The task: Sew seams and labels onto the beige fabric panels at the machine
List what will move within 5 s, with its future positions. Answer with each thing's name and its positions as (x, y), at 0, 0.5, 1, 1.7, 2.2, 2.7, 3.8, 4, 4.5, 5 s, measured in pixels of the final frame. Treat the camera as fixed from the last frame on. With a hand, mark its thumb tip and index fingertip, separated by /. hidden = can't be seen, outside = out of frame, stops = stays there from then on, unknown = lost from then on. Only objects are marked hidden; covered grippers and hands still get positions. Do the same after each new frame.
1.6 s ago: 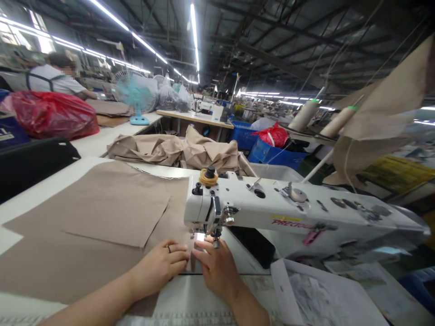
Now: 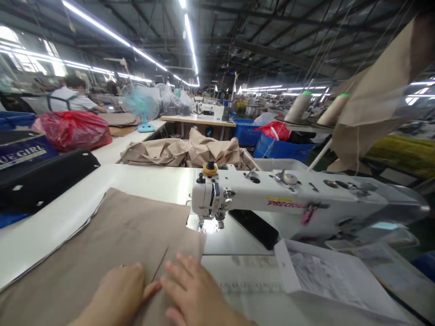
beige fabric panel with pocket: (109, 258) (118, 259) (120, 261) (119, 258) (117, 260) (120, 258) (120, 274) (119, 281) (115, 287) (114, 287)
left hand: (148, 273)/(127, 287) (195, 260)/(206, 247) (197, 258)/(202, 236) (196, 266)/(201, 241) (195, 264)/(202, 247) (198, 259)/(203, 239) (185, 300)/(196, 290) outside outside outside
right hand: (178, 291)/(173, 267) (175, 323)/(172, 303) (212, 243)/(202, 234) (212, 248)/(202, 241) (212, 246)/(203, 238) (212, 246)/(204, 233) (214, 320)/outside outside outside outside

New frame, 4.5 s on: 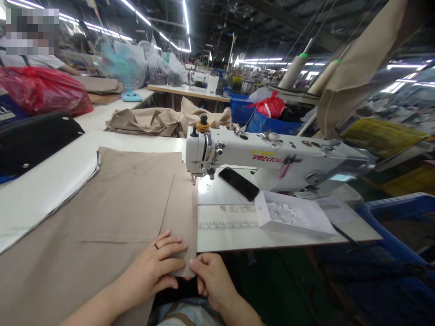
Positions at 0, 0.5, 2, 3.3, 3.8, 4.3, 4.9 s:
beige fabric panel with pocket: (119, 222) (118, 221) (132, 179) (134, 172) (132, 191) (90, 214) (99, 208)
left hand: (177, 284)/(184, 268) (177, 274)/(190, 268) (182, 201)/(192, 206) (188, 184)/(192, 188) (137, 181)/(136, 169) unknown
right hand: (188, 257)/(191, 272) (188, 254)/(191, 274) (205, 197)/(193, 190) (206, 197)/(194, 188) (207, 194)/(198, 193) (160, 254)/(156, 231) (187, 206)/(188, 208)

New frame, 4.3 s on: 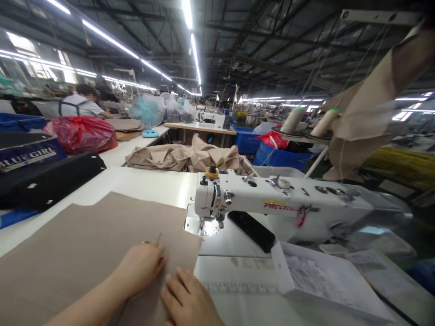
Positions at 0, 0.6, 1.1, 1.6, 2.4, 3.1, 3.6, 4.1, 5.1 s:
beige fabric panel with pocket: (99, 263) (108, 256) (111, 253) (111, 254) (116, 259) (131, 240) (140, 239) (151, 236) (108, 263)
small white label: hidden hidden hidden hidden hidden hidden (291, 258) (263, 280) hidden
right hand: (162, 325)/(160, 289) (197, 256)/(197, 257) (193, 258)/(197, 267) (201, 245)/(201, 243) (205, 240)/(203, 231) (208, 258)/(208, 243) (301, 268)/(298, 266) (265, 263)/(264, 268) unknown

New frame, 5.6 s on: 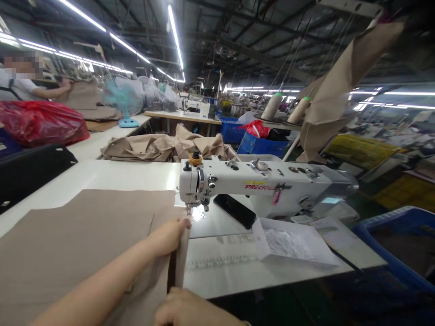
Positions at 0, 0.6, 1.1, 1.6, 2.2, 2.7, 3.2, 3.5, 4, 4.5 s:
beige fabric panel with pocket: (88, 255) (95, 246) (98, 238) (103, 237) (107, 232) (108, 231) (105, 235) (107, 242) (112, 236) (101, 267)
small white label: hidden (191, 230) (188, 212) hidden hidden hidden hidden hidden hidden hidden
left hand: (173, 235)/(187, 229) (176, 247)/(181, 223) (177, 245)/(183, 222) (175, 247)/(188, 219) (181, 235)/(189, 222) (179, 234)/(189, 222) (182, 235)/(191, 222) (187, 234)/(193, 224) (186, 244)/(191, 227) (152, 315)/(156, 313)
right hand: outside (198, 231)/(198, 233) (189, 215)/(190, 220) (198, 224)/(190, 220) (198, 224)/(191, 221) (198, 225)/(193, 222) (200, 223)/(193, 220) (201, 224)/(192, 219) (203, 229)/(195, 219) outside

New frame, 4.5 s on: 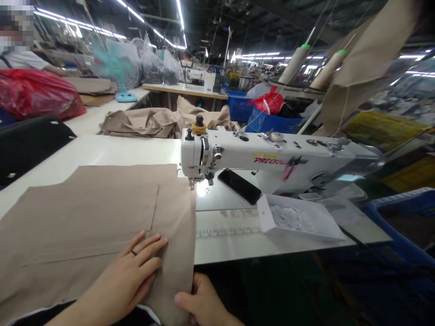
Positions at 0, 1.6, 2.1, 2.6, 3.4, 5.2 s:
beige fabric panel with pocket: (102, 235) (97, 235) (107, 208) (111, 190) (116, 165) (83, 222)
right hand: (171, 301)/(164, 288) (191, 282)/(193, 290) (200, 202)/(189, 199) (201, 201)/(190, 199) (204, 199)/(192, 192) (177, 227)/(166, 225)

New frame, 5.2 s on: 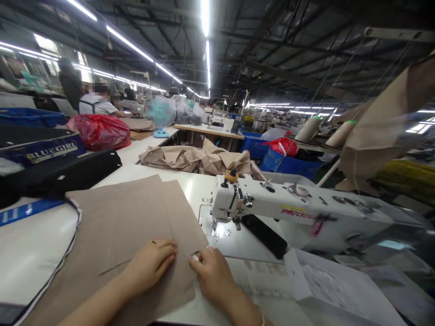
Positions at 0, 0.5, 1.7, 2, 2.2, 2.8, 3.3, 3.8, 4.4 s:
beige fabric panel with pocket: (126, 244) (125, 246) (125, 258) (115, 261) (125, 259) (161, 230) (164, 221) (164, 218) (160, 219)
right hand: (202, 270)/(191, 264) (182, 266)/(180, 268) (178, 285)/(174, 269) (168, 309)/(157, 302) (158, 315)/(145, 294) (214, 275)/(217, 269) (207, 264)/(211, 247) (210, 263)/(212, 246) (219, 267)/(214, 259)

